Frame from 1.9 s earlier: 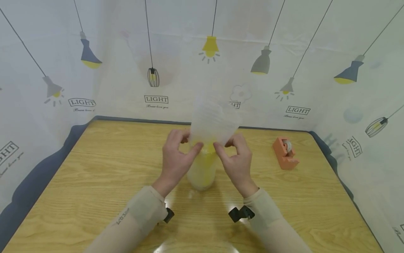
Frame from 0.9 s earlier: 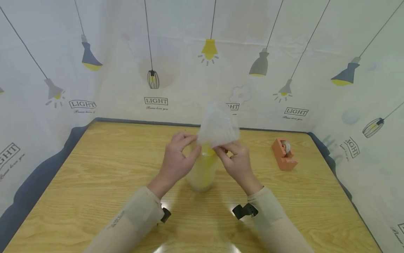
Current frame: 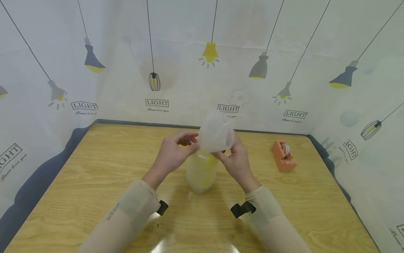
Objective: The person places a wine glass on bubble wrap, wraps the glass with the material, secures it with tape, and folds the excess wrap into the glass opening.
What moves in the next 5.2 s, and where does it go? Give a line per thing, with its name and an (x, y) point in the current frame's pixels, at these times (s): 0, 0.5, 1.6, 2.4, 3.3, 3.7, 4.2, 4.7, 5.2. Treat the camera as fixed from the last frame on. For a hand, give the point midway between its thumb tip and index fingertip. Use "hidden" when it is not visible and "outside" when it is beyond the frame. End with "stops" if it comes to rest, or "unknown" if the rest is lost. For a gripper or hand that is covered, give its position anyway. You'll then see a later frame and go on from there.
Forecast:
left hand: (200, 139) (199, 138) (199, 139) (200, 141) (203, 137) (203, 139) (202, 141) (204, 147) (206, 156)
right hand: (215, 139) (212, 143) (212, 145) (211, 146) (210, 147) (213, 143) (212, 140) (212, 146) (212, 148)

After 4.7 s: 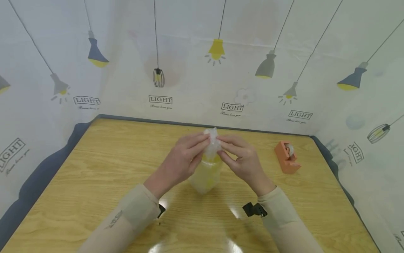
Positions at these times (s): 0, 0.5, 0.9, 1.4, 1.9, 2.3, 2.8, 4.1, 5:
left hand: (209, 146) (210, 156) (211, 158) (211, 158) (212, 160) (210, 160) (207, 162) stops
right hand: (217, 145) (217, 148) (219, 152) (217, 151) (216, 150) (217, 150) (216, 151) (212, 155) (213, 151)

